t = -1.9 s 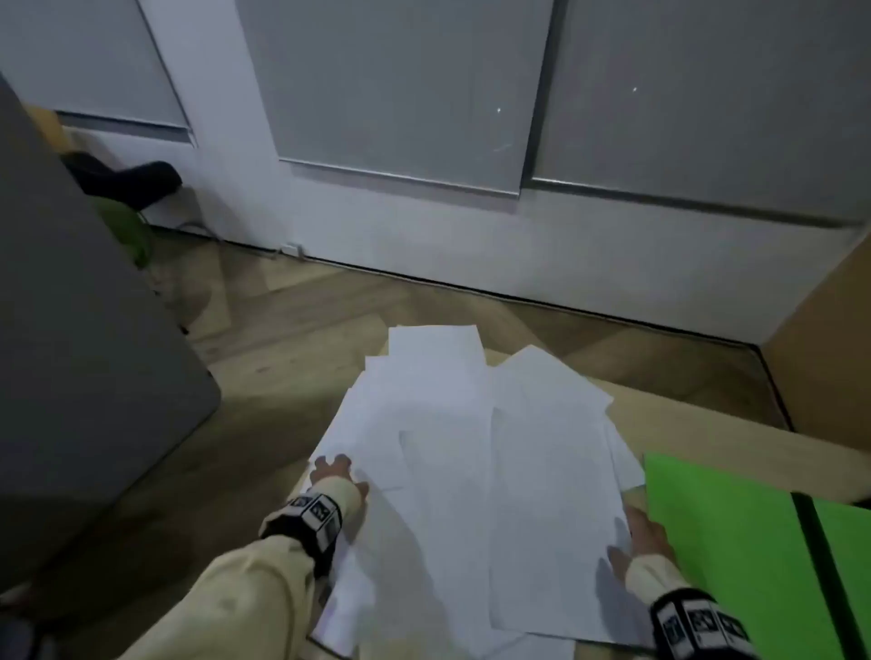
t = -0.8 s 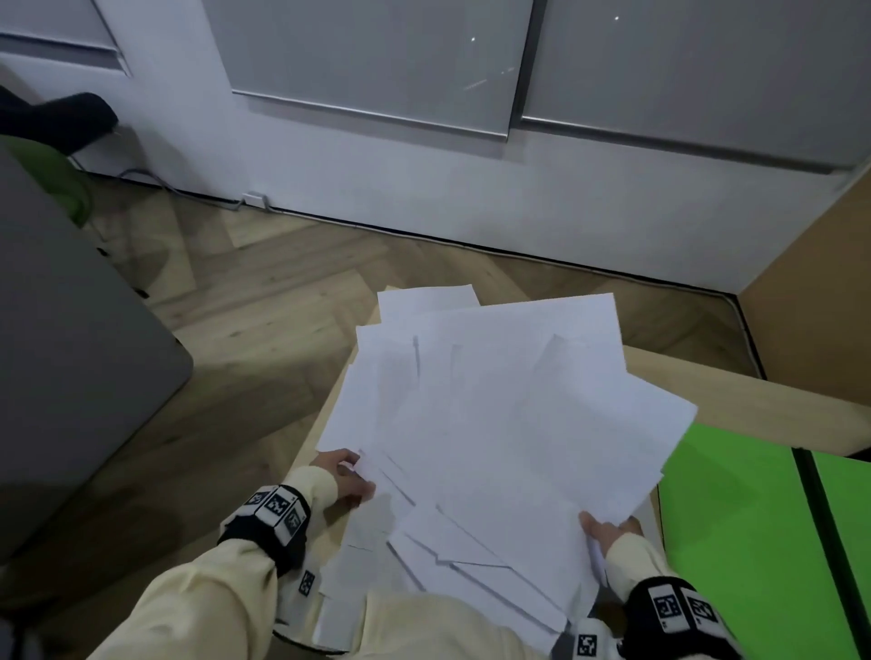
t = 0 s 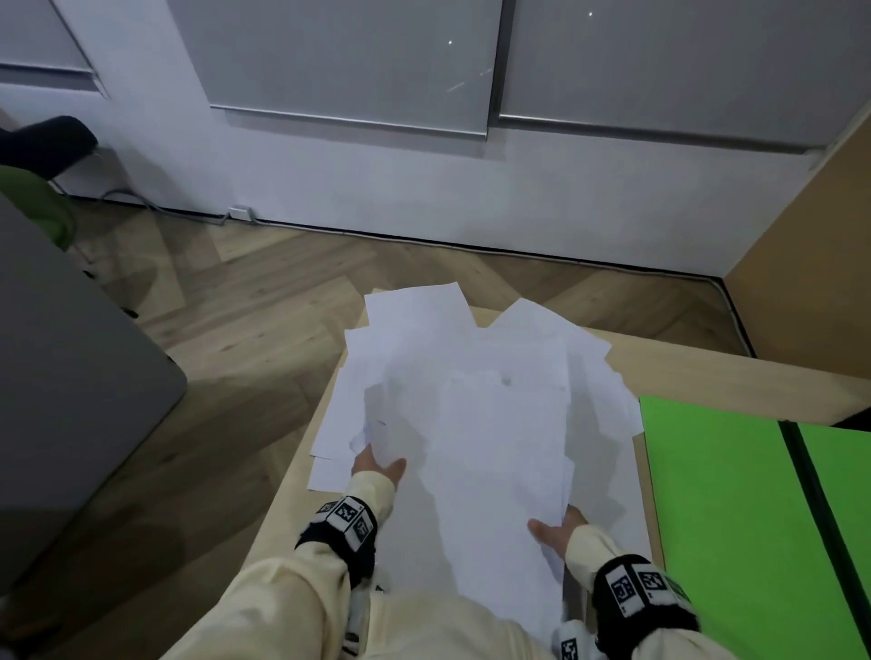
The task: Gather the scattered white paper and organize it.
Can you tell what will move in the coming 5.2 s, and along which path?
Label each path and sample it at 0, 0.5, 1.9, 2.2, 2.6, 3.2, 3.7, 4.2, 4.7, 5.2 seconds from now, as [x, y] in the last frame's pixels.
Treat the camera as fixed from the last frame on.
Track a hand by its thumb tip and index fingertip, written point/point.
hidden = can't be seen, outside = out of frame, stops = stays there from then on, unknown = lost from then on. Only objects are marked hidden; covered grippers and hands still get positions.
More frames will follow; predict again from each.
stack of white paper: [474, 456] [477, 464] [469, 478] [463, 471] [470, 467] [481, 466] [495, 464] [492, 465] [510, 461] [512, 464]
left hand: [405, 457]/[384, 447] [381, 483]/[362, 473] [400, 477]/[371, 469] [380, 479]/[347, 460] [378, 470]/[356, 467] [409, 485]/[378, 464] [380, 443]/[336, 440] [382, 448]/[330, 442] [366, 431]/[357, 421] [367, 436]/[360, 435]
right hand: [530, 526]/[555, 517] [582, 445]/[585, 445] [576, 482]/[566, 473] [589, 475]/[609, 463] [599, 502]/[616, 488] [551, 499]/[586, 498] [600, 522]/[627, 524] [577, 507]/[634, 506] [627, 508]/[667, 503] [635, 510]/[663, 524]

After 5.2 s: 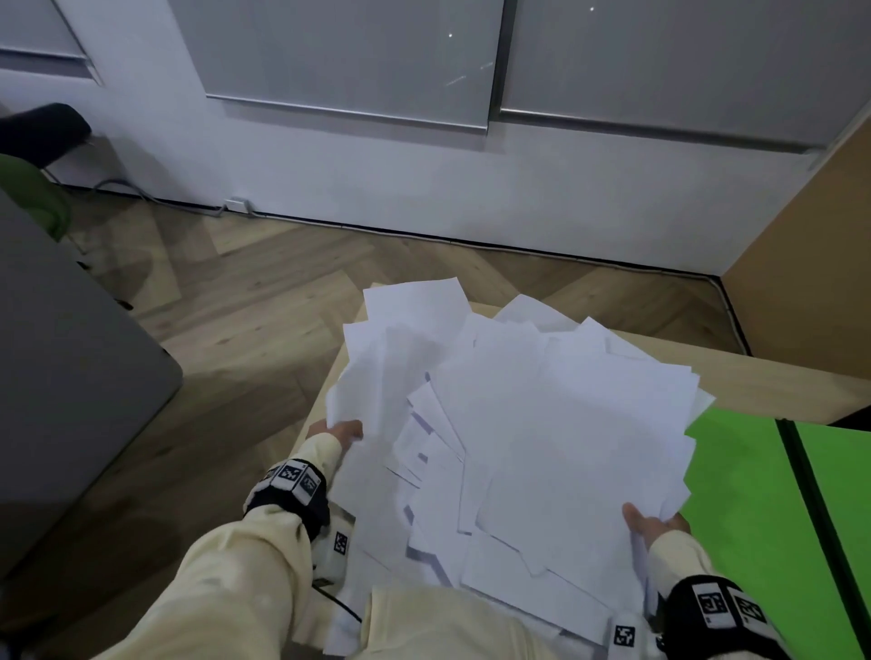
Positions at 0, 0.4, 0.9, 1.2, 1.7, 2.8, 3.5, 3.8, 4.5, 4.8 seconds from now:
stack of white paper: [510, 460] [492, 461] [493, 456] [486, 454] [465, 456] [455, 455] stops
left hand: [365, 431]/[358, 430] [344, 461]/[309, 455] [340, 424]/[302, 444] [363, 432]/[329, 448] [381, 445]/[344, 451] [337, 455]/[327, 473] [385, 457]/[343, 455] stops
right hand: [633, 507]/[661, 521] [613, 509]/[650, 523] [604, 501]/[629, 515] [585, 507]/[603, 507] [548, 495]/[568, 487] [521, 491]/[557, 496] [510, 476]/[566, 452] [530, 466]/[545, 455] [541, 500]/[554, 479] [554, 489]/[564, 491]

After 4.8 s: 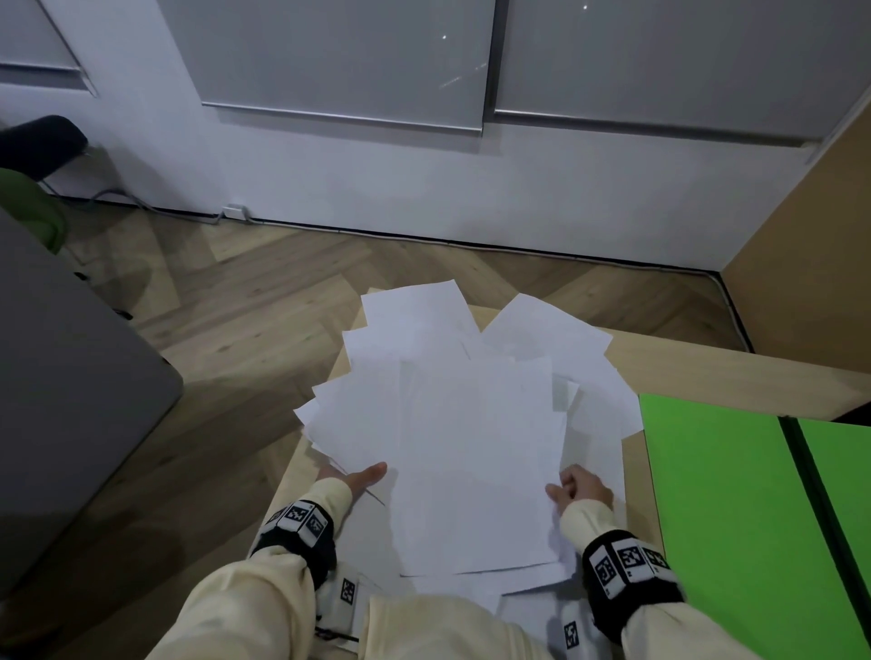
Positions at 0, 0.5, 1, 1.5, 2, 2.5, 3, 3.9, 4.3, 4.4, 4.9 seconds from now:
stack of white paper: [456, 456] [454, 456] [451, 462] [449, 450] [449, 453] [447, 461] [443, 462] [436, 458] [449, 455] stops
white paper sheet: hidden hidden hidden [593, 413] [609, 448] [569, 306] [456, 477] hidden hidden hidden hidden
left hand: [389, 465]/[347, 457] [384, 454]/[351, 456] [379, 462]/[341, 466] [373, 449]/[336, 462] [364, 465]/[334, 467] [363, 467]/[320, 459] [379, 451]/[327, 456] [375, 468]/[339, 464] [362, 456]/[331, 470] [352, 448]/[325, 463] [369, 459]/[338, 468]
right hand: [556, 492]/[566, 494] [557, 488]/[549, 490] [552, 505]/[563, 508] [582, 452]/[581, 445] [678, 435]/[672, 430] [693, 259]/[684, 260] [504, 371]/[508, 369] [531, 478]/[526, 476] [570, 495]/[594, 477] [567, 491]/[584, 474] [535, 504]/[565, 488]

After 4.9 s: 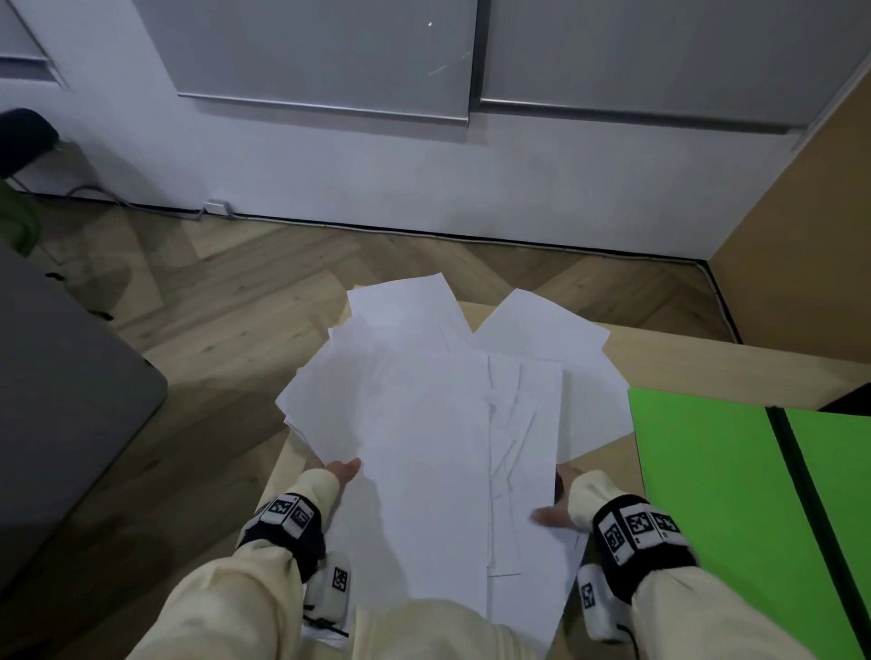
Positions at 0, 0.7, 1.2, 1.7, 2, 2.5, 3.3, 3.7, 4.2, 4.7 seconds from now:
stack of white paper: [435, 456] [421, 458] [412, 461] [443, 441] [453, 432] [466, 428] [441, 437] [456, 438] stops
white paper sheet: [531, 497] [561, 540] [579, 386] hidden hidden hidden hidden hidden hidden hidden
left hand: [357, 462]/[325, 472] [333, 457]/[317, 458] [343, 461]/[328, 472] [359, 442]/[338, 442] [383, 425]/[352, 414] [394, 406]/[357, 412] [355, 437]/[326, 426] [375, 450]/[346, 435] [388, 425]/[357, 428] [383, 446]/[362, 432]
right hand: [525, 503]/[556, 486] [614, 474]/[603, 463] [675, 447]/[673, 451] [535, 484]/[548, 473] [560, 443]/[616, 452] [555, 428]/[577, 433] [541, 434]/[592, 424] [529, 443]/[552, 413] [531, 410]/[565, 427] [522, 425]/[544, 417]

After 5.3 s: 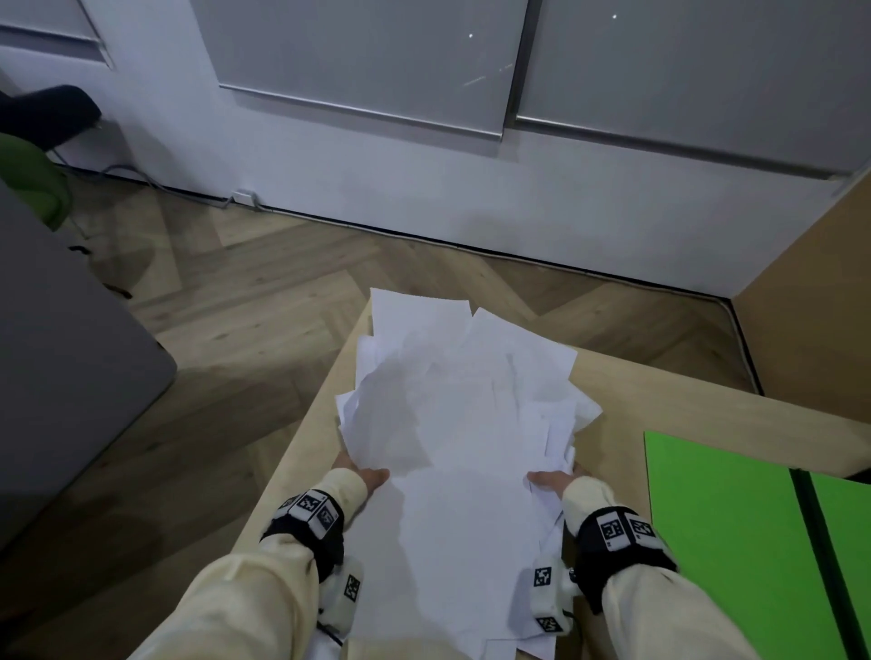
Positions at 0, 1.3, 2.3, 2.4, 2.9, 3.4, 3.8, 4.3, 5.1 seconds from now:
stack of white paper: [457, 465] [430, 466] [457, 490] [457, 492] [471, 477] [478, 495] [483, 485] [479, 473] [484, 484]
left hand: [388, 471]/[358, 454] [358, 472]/[330, 452] [377, 491]/[345, 482] [393, 493]/[356, 478] [402, 481]/[367, 448] [423, 486]/[382, 477] [412, 489]/[391, 456] [396, 504]/[386, 476] [434, 451]/[384, 447]
right hand: [529, 469]/[574, 463] [489, 483]/[521, 484] [513, 510]/[547, 509] [506, 518]/[550, 513] [524, 524]/[539, 514] [541, 526]/[568, 530] [522, 512]/[564, 523] [548, 510]/[552, 508] [526, 518]/[556, 522]

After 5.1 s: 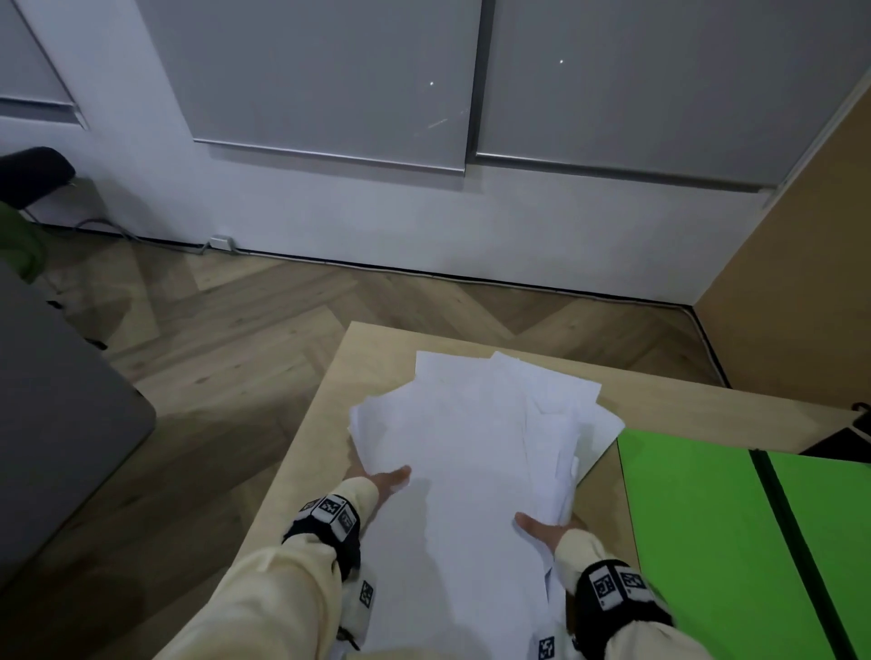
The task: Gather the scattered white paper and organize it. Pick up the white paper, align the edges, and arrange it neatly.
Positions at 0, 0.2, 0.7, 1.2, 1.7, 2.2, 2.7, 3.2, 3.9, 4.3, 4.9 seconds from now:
stack of white paper: [470, 490] [473, 485] [509, 368] [532, 337] [547, 356] [546, 356] [536, 334] [529, 375] [517, 384] [510, 377] [520, 386]
left hand: [419, 462]/[372, 466] [412, 481]/[374, 470] [427, 391]/[399, 378] [420, 386]/[394, 373] [429, 399]/[396, 377] [412, 392]/[382, 378] [420, 389]/[397, 367] [412, 409]/[393, 376] [430, 401]/[400, 365] [417, 384]/[381, 360] [436, 430]/[415, 387]
right hand: [510, 516]/[540, 520] [530, 516]/[554, 511] [581, 415]/[599, 412] [569, 413]/[573, 419] [565, 426]/[563, 423] [605, 448]/[616, 435] [587, 404]/[620, 400] [614, 409]/[637, 403] [670, 344]/[635, 379] [602, 387]/[609, 375] [590, 435]/[601, 407]

